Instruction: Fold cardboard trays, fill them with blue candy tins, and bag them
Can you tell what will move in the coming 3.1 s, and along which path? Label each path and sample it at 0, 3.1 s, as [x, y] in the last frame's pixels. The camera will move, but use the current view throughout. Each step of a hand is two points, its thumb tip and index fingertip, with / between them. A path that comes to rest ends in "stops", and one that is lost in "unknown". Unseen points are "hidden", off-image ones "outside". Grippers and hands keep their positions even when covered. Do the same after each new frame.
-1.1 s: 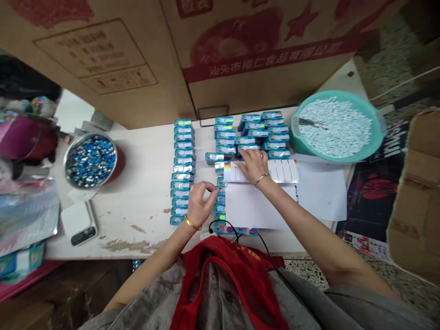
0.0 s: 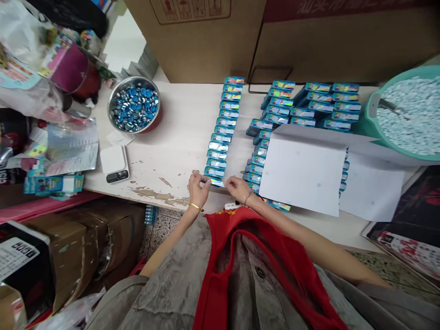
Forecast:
white sticker sheet: [302, 171] [304, 143]
pair of blue candy tins: [214, 177] [194, 203]
left hand: [210, 181]/[208, 183] [215, 214]/[186, 155]

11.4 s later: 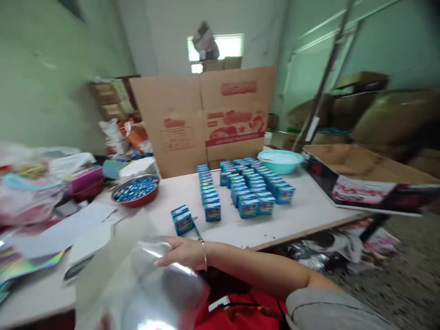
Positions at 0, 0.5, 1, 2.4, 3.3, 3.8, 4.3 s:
stack of clear plastic bags: [148, 284] [250, 194] [279, 185] stops
blue cardboard tray: [187, 227] [187, 227] [187, 227] [211, 241] [212, 230] [209, 230] [209, 225]
single blue candy tin: hidden hidden hidden [210, 195] [210, 195] [212, 191] [218, 215]
right hand: [150, 276]/[144, 258] [275, 177]/[268, 170] [290, 175]/[296, 168] [220, 235]/[216, 234] [224, 235]/[218, 219] [225, 236]/[217, 220] unknown

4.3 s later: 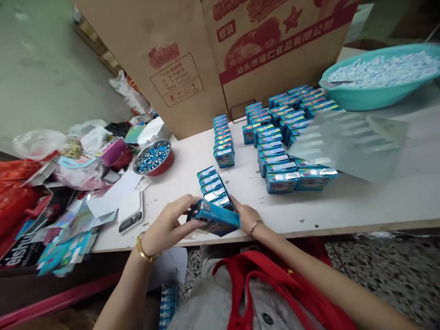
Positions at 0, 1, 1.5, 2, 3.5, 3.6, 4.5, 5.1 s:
single clear plastic bag: hidden hidden [307, 134] [311, 132] [273, 132] [248, 134] [228, 177] [178, 197]
blue cardboard tray: [218, 204] [216, 195] [213, 194] [213, 194] [213, 194] [213, 194] [224, 202] [181, 248]
pair of blue candy tins: [208, 177] [205, 173] [204, 173] [204, 173] [204, 173] [204, 173] [213, 177] [165, 219]
three blue candy tins: [216, 196] [213, 192] [211, 193] [211, 193] [211, 193] [211, 193] [223, 195] [178, 248]
single blue candy tin: [216, 217] [223, 208] [222, 204] [222, 204] hidden hidden [230, 215] [185, 278]
left hand: [205, 220]/[207, 203] [222, 215]/[227, 199] [250, 203]/[256, 186] [286, 173]/[282, 163] [259, 148]/[257, 151] [252, 152]/[250, 157] unknown

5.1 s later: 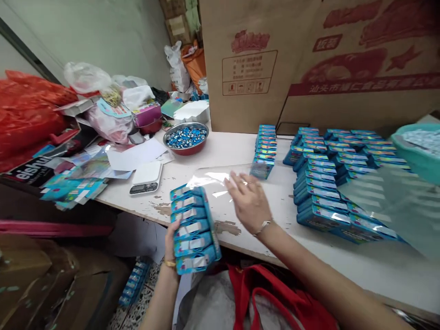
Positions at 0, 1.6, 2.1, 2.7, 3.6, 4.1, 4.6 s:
single clear plastic bag: [220, 182] [239, 183] [236, 182] [233, 179] [230, 182] [208, 224] [209, 239]
blue cardboard tray: [196, 231] hidden [218, 228] [218, 228] [218, 228] [218, 228] [211, 243]
pair of blue candy tins: [187, 197] hidden [226, 201] [226, 201] [226, 201] [226, 201] [197, 211]
three blue candy tins: [192, 230] hidden [217, 228] [217, 228] [217, 228] [217, 228] [210, 241]
single blue candy tin: [197, 262] hidden [213, 246] [213, 246] [213, 246] [213, 246] [226, 278]
right hand: [235, 197]/[223, 181] [245, 204]/[233, 195] [244, 196]/[241, 199] [244, 195]/[241, 199] [239, 212]/[239, 217] [233, 258]/[234, 266] [243, 272]/[243, 279]

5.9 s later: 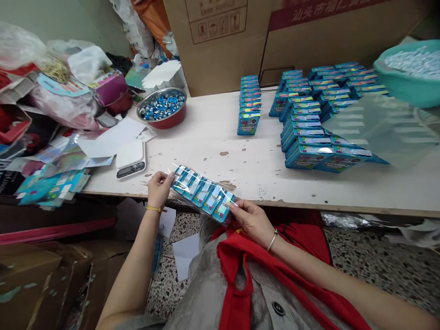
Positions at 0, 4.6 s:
single clear plastic bag: [201, 192] [199, 128]
blue cardboard tray: [203, 196] [199, 132]
pair of blue candy tins: [184, 181] [184, 124]
three blue candy tins: [205, 193] [202, 122]
single blue candy tin: [223, 207] [218, 120]

